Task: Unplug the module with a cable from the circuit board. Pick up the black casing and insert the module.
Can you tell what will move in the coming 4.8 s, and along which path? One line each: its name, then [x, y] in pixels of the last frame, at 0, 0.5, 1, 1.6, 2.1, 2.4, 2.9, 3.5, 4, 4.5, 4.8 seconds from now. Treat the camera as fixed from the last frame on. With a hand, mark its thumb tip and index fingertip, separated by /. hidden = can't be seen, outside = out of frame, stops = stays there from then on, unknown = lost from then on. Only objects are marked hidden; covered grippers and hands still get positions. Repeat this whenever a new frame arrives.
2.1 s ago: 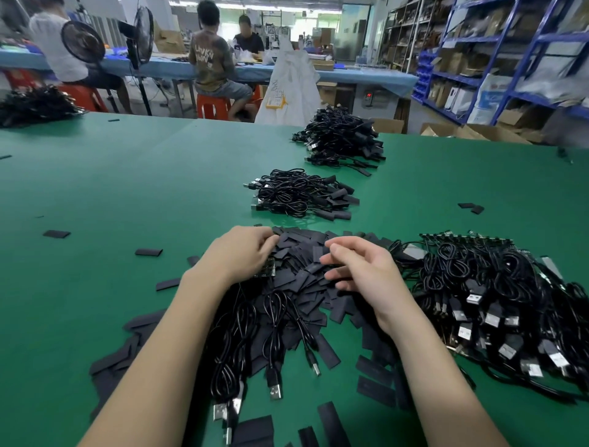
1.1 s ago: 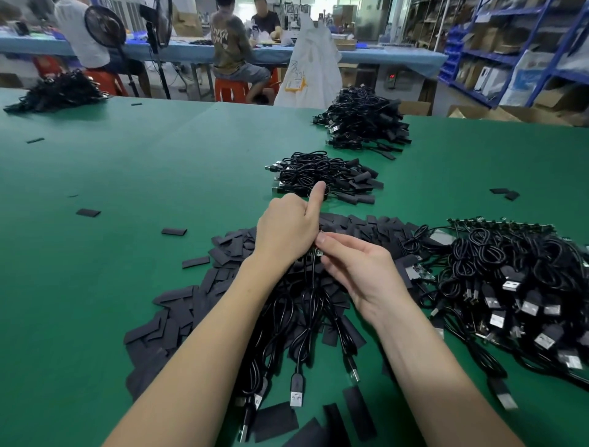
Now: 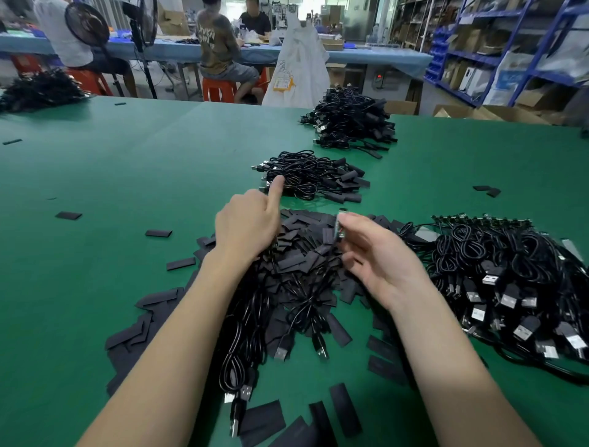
black USB cable with small circuit module: [304, 295] [308, 289] [292, 282] [304, 287] [308, 286] [308, 286] [311, 286] stops
left hand: [279, 175]/[266, 225] [333, 237]/[324, 230] [303, 237]/[297, 220] [337, 243]/[338, 229] [347, 246]/[353, 232] [346, 246]/[356, 232] [350, 240]/[346, 229] [357, 233]/[352, 229] [350, 237]/[348, 228] stops
right hand: [332, 220]/[332, 219] [350, 214]/[344, 217] [299, 268]/[293, 257] [364, 230]/[367, 218] [378, 219]/[375, 208] [373, 220]/[374, 211] [368, 224]/[366, 219] [366, 221]/[364, 217] [367, 221]/[363, 219] [363, 224]/[359, 219] [365, 222]/[359, 216]

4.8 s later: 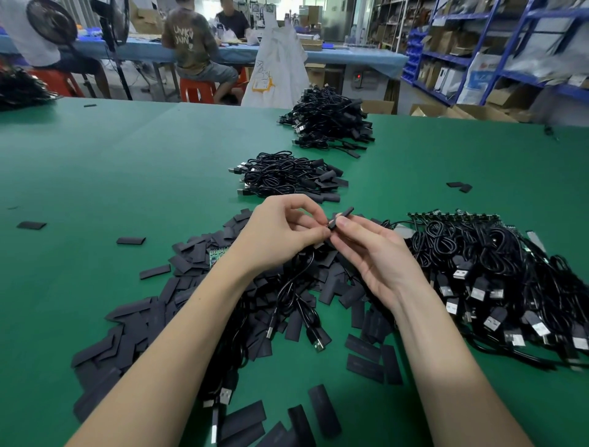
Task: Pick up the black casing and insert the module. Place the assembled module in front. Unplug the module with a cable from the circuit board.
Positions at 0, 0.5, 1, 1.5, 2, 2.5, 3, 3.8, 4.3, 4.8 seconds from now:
black USB cable with small circuit module: [293, 286] [294, 284] [294, 282] [295, 282] [261, 168] [258, 168] [271, 166] [271, 166] hidden hidden
black USB cable with small circuit module: [293, 314] [293, 314] [293, 314] [293, 314] [293, 314] [293, 314] [293, 314] [291, 300] [295, 305] [291, 305]
black USB cable with small circuit module: [231, 338] [231, 338] [231, 338] [231, 338] [231, 338] [231, 338] [231, 338] [231, 338] [236, 326] [237, 325]
green circuit board strip with attached cables: [219, 257] [219, 257] [219, 257] [219, 257] [219, 257] [219, 257] [219, 257] [234, 257] [253, 252] [256, 250]
flat black sleeve casing: [341, 217] [339, 216] [339, 218] [342, 218] [356, 174] [330, 166] [329, 172] hidden hidden hidden
left hand: [326, 235]/[322, 226] [326, 232]/[318, 226] [329, 230]/[321, 231] [323, 230]/[320, 235] [331, 172]/[329, 180] [300, 162]/[301, 163] [291, 184]/[298, 187] [252, 193]/[249, 213] [263, 188]/[252, 230] [252, 185]/[254, 212]
right hand: [340, 222]/[334, 216] [338, 213]/[342, 199] [339, 216]/[343, 204] [356, 202]/[354, 196] [374, 203]/[364, 204] [373, 208]/[360, 210] [366, 212]/[354, 212] [253, 245]/[259, 248] [264, 241]/[266, 236] [266, 236]/[268, 234]

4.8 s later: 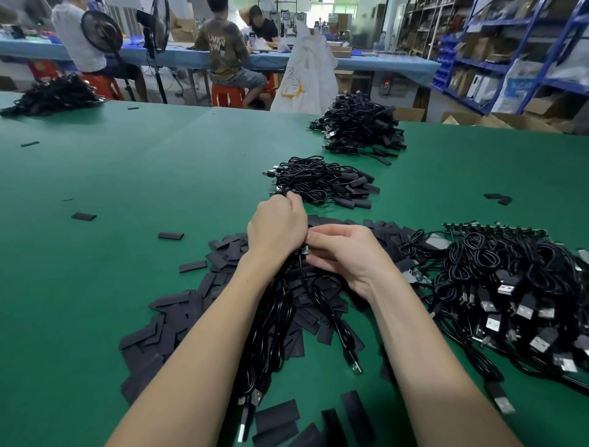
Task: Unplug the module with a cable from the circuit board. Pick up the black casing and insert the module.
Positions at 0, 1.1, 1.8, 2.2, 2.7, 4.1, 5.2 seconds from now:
black USB cable with small circuit module: [325, 309] [324, 310] [339, 311] [334, 297] [298, 282] [321, 288] [330, 291]
black USB cable with small circuit module: [270, 324] [272, 324] [258, 335] [261, 339] stops
green circuit board strip with attached cables: [293, 252] [293, 249] [273, 257] [268, 257] [262, 256] stops
flat black sleeve casing: hidden hidden hidden hidden [315, 237] [366, 237] [394, 208]
left hand: [289, 188]/[289, 215] [303, 184]/[296, 214] [292, 191]/[272, 225] [342, 232]/[342, 230] [295, 221]/[297, 221] [346, 231]/[350, 228] [364, 236]/[365, 226]
right hand: [301, 239]/[304, 237] [300, 236]/[304, 233] [341, 231]/[345, 231] [350, 212]/[348, 216] [300, 248]/[289, 234] [378, 236]/[376, 230] [393, 208]/[391, 205]

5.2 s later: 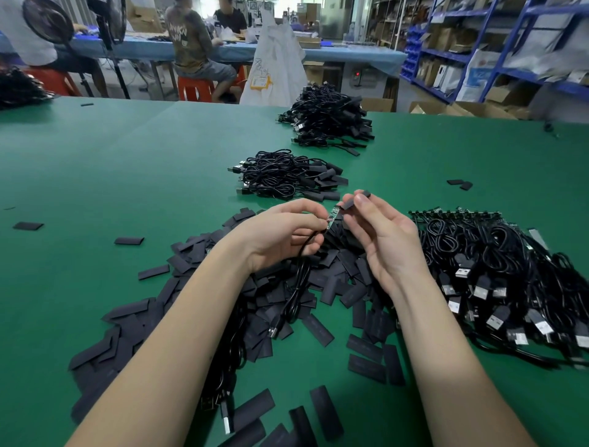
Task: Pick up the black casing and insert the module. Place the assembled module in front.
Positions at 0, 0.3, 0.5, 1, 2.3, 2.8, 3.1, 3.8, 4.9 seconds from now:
black USB cable with small circuit module: [297, 286] [297, 286] [298, 286] [296, 292] [302, 277] [301, 274] [302, 274] [300, 274] [265, 171]
flat black sleeve casing: [355, 199] [356, 199] [353, 201] [344, 219] [354, 213] [350, 211] [350, 209] [346, 209] [328, 173]
left hand: [328, 229]/[328, 219] [328, 230]/[328, 219] [329, 232]/[331, 222] [329, 238]/[327, 226] [335, 229]/[334, 226] [337, 225]/[332, 220] [333, 225]/[334, 218] [335, 222]/[328, 223] [309, 188]/[316, 189]
right hand: [354, 198]/[352, 196] [355, 199]/[354, 195] [353, 201]/[350, 195] [349, 216]/[341, 210] [354, 214]/[348, 208] [346, 212]/[342, 208] [347, 209]/[353, 191] [341, 209]/[346, 194] [377, 197]/[357, 200]

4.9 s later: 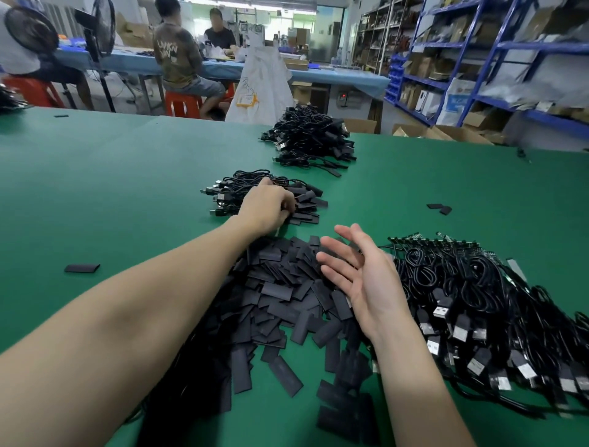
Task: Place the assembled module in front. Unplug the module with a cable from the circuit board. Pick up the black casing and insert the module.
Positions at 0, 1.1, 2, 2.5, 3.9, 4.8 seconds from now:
black USB cable with small circuit module: [184, 391] [184, 391] [216, 342] [210, 346] [203, 345] [227, 338]
green circuit board strip with attached cables: hidden [175, 292] [241, 269] [235, 272] [227, 265] [205, 290]
left hand: [286, 210]/[294, 212] [225, 184]/[240, 216] [253, 197]/[247, 241] [243, 197]/[240, 241] [249, 190]/[238, 240] [279, 232]/[257, 267]
right hand: [353, 225]/[333, 228] [190, 274]/[194, 272] [249, 259]/[254, 256] [244, 263]/[244, 262] [239, 251]/[242, 250] [278, 253]/[283, 249]

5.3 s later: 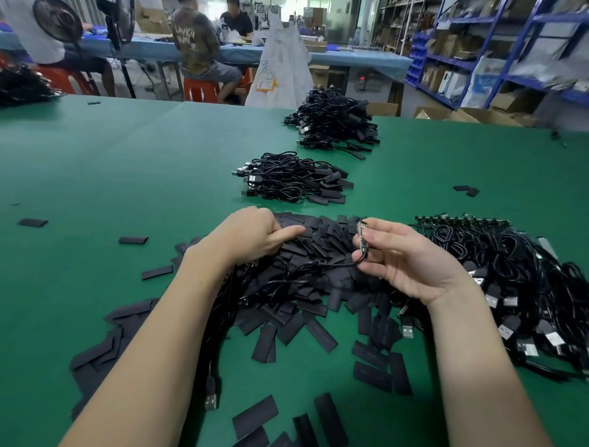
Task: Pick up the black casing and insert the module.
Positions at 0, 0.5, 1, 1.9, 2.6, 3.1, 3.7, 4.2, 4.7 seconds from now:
black USB cable with small circuit module: [290, 279] [298, 281] [339, 307] [323, 306] [329, 304] [329, 303] [333, 302] [319, 303] [317, 303]
green circuit board strip with attached cables: [241, 264] [253, 258] [242, 259] [246, 265] hidden hidden hidden hidden hidden
flat black sleeve casing: hidden hidden hidden hidden [336, 232] [335, 228] [351, 220] [369, 208] [364, 209]
left hand: [305, 224]/[261, 235] [306, 164]/[286, 225] [298, 238]/[245, 237] [314, 226]/[315, 219] [324, 236]/[326, 226] [325, 234]/[327, 223] [334, 227]/[325, 212] [349, 233]/[346, 226] [348, 232]/[346, 224]
right hand: [359, 238]/[356, 232] [306, 231]/[308, 233] [351, 227]/[352, 228] [322, 251]/[327, 248] [335, 235]/[329, 228] [327, 236]/[329, 222] [353, 217]/[355, 209] [372, 207]/[370, 199] [372, 206]/[367, 196]

